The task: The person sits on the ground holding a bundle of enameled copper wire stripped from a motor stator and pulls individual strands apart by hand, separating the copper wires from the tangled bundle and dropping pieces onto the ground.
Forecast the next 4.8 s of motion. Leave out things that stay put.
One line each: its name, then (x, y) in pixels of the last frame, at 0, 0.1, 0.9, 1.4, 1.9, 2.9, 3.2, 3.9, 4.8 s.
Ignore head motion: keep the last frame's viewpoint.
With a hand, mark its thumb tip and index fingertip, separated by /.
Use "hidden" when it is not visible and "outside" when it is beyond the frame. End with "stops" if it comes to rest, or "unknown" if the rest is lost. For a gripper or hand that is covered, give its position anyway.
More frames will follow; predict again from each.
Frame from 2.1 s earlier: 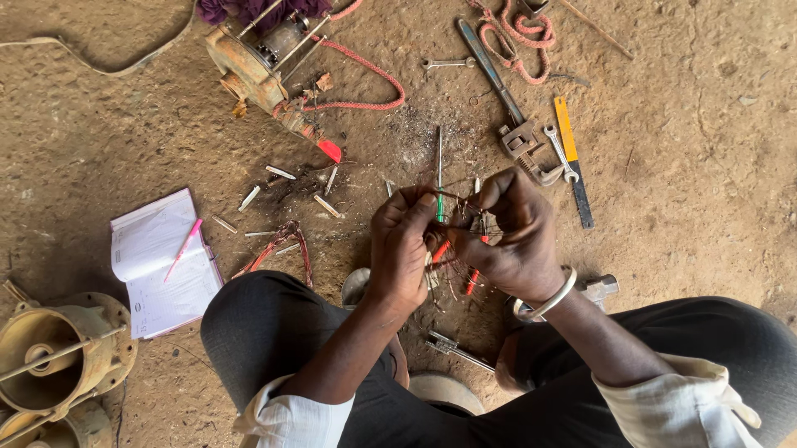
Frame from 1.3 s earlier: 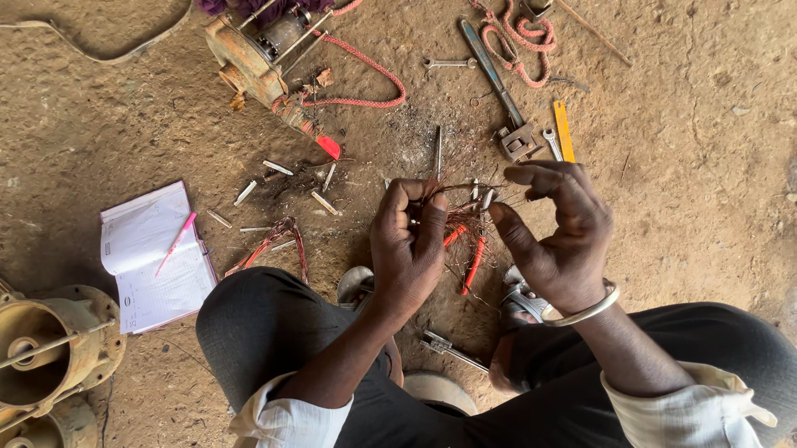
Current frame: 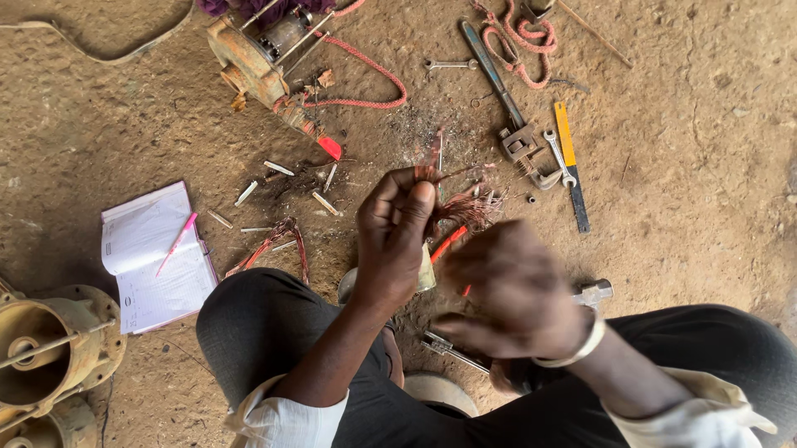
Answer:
bundle of copper wire strands: (448, 199) (458, 206) (474, 258) (478, 258) (479, 255) (476, 248) (475, 260) (473, 264) (471, 268)
left hand: (429, 186)/(438, 181) (436, 194)/(445, 184) (461, 222)/(476, 214) (463, 218)/(475, 213) (458, 217)/(465, 206) (458, 213)/(465, 204) (450, 220)/(459, 205) (458, 217)/(471, 208) (456, 221)/(470, 213)
right hand: (441, 330)/(466, 300) (492, 260)/(540, 198) (511, 215)/(508, 175) (541, 213)/(537, 153) (532, 201)/(530, 155) (540, 209)/(539, 198) (508, 227)/(497, 215) (522, 212)/(521, 183) (518, 215)/(511, 206)

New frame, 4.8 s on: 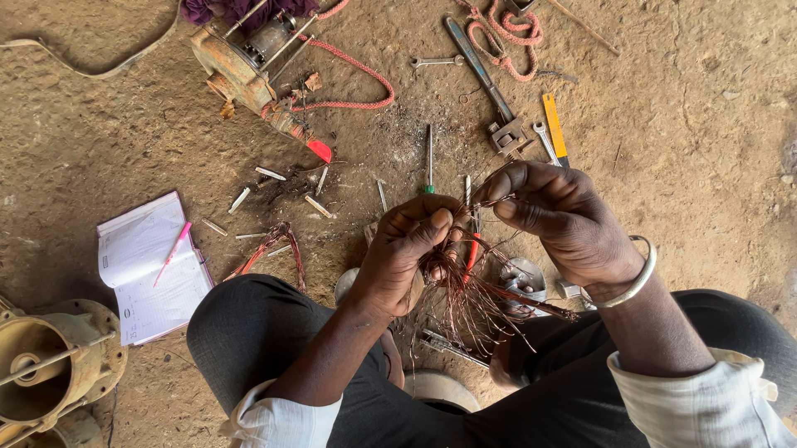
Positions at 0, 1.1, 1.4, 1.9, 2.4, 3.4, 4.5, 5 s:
bundle of copper wire strands: (458, 264) (460, 258) (460, 258) (461, 259) (466, 262) (472, 260) (469, 240) (468, 235)
left hand: (441, 218)/(456, 209) (444, 212)/(460, 207) (446, 215)/(462, 212) (450, 216)/(463, 210) (456, 221)/(469, 216) (462, 222)/(467, 209) (442, 228)/(459, 207) (453, 230)/(459, 212)
right hand: (501, 209)/(495, 201) (498, 207)/(496, 197) (500, 205)/(499, 195) (505, 206)/(506, 198) (502, 210)/(498, 189) (503, 189)/(496, 183) (501, 210)/(487, 177) (495, 216)/(490, 180)

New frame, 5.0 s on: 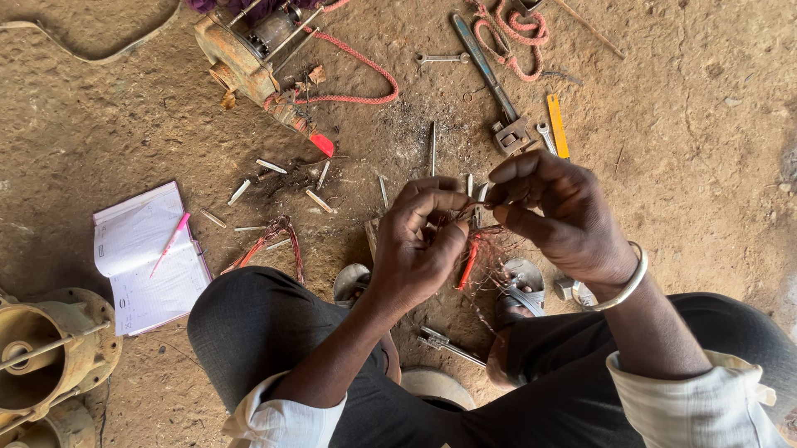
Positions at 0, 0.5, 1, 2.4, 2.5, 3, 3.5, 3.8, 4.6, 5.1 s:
bundle of copper wire strands: (473, 234) (464, 212) (470, 209) (473, 220) (473, 220) (476, 214) (479, 213) (481, 216) stops
right hand: (501, 215)/(497, 179) (482, 214)/(490, 200) (473, 224)/(480, 201) (478, 221)/(483, 211) (471, 221)/(483, 211) (475, 220)/(488, 207) (487, 219)/(496, 199) (488, 219)/(493, 207) (504, 218)/(490, 184) (500, 215)/(489, 188)

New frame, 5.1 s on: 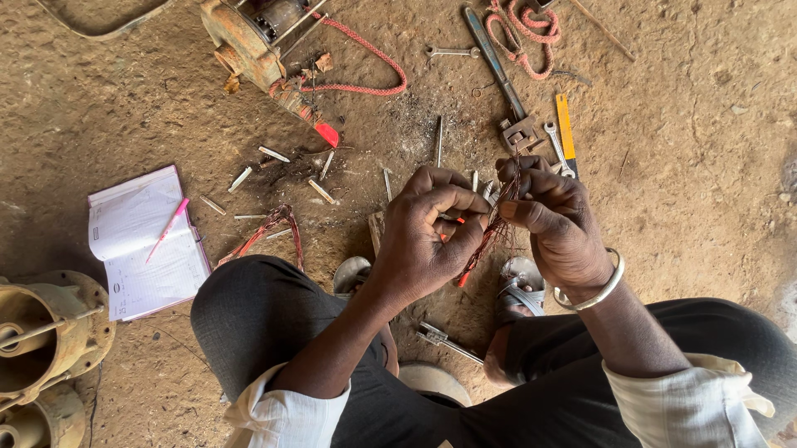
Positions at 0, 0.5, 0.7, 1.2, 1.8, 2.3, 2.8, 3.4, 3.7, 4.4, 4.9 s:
bundle of copper wire strands: (498, 214) (497, 209) (495, 209) (492, 208) (481, 197) (468, 187) (459, 183) (455, 193) (445, 174) (456, 191) (444, 174)
left hand: (483, 219)/(483, 207) (479, 223)/(478, 211) (479, 227)/(474, 211) (476, 220)/(472, 207) (475, 215)/(475, 200) (449, 209)/(446, 188) (453, 206)/(458, 197) (449, 197)/(463, 232) (446, 195)/(462, 197) (442, 212)/(466, 228) (432, 198)/(459, 206)
right hand: (511, 213)/(502, 185) (506, 214)/(496, 182) (502, 215)/(493, 186) (498, 212)/(496, 190) (495, 195)/(503, 180) (465, 222)/(507, 140) (492, 190)/(513, 126) (493, 199)/(488, 172) (526, 204)/(559, 149) (525, 196)/(531, 169) (553, 174)/(581, 124)

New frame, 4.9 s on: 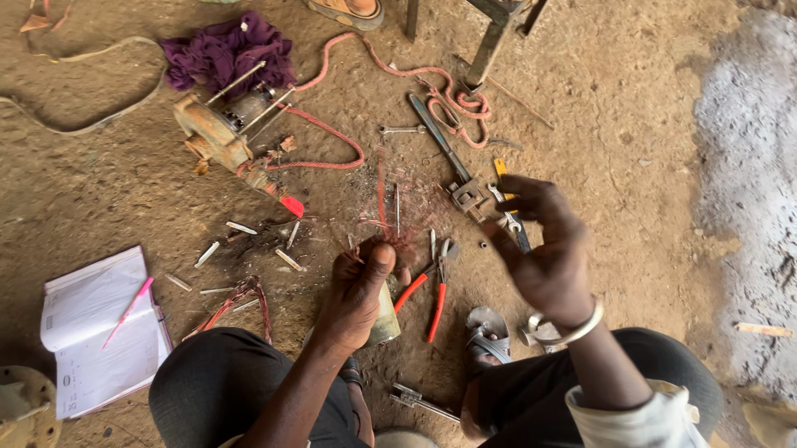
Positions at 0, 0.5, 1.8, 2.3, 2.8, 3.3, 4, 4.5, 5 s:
bundle of copper wire strands: (394, 234) (381, 222) (393, 236) (389, 232) (389, 235) (386, 233) (388, 233) (382, 227) (384, 228)
left hand: (384, 256)/(411, 261) (361, 244)/(384, 254) (372, 244)/(390, 264) (374, 243)/(400, 252) (382, 244)/(403, 257) (375, 243)/(399, 254) (376, 241)/(400, 252) (364, 235)/(393, 246) (370, 237)/(393, 246)
right hand: (484, 227)/(499, 186) (434, 274)/(430, 240) (422, 282)/(418, 280) (435, 266)/(426, 260) (417, 290)/(415, 272) (415, 282)/(415, 266) (422, 278)/(415, 271) (419, 284)/(409, 266) (440, 257)/(426, 246)

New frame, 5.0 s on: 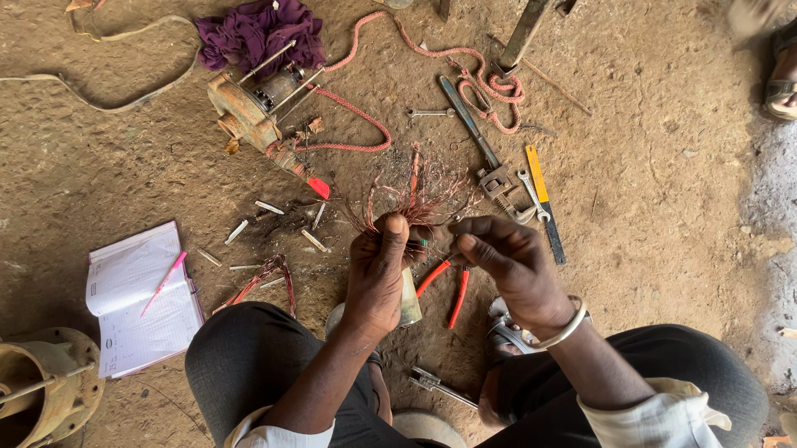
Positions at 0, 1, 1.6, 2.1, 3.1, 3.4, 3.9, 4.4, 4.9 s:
left hand: (397, 220)/(419, 230) (404, 223)/(431, 230) (401, 223)/(427, 234) (405, 225)/(427, 232) (385, 228)/(401, 241) (400, 219)/(427, 228) (403, 222)/(427, 232) stops
right hand: (467, 243)/(453, 231) (460, 261)/(456, 258) (459, 259)/(454, 248) (454, 263)/(461, 233) (458, 248)/(446, 251) (451, 260)/(456, 231) (452, 262)/(456, 236) (452, 260)/(450, 251) (453, 259)/(452, 251)

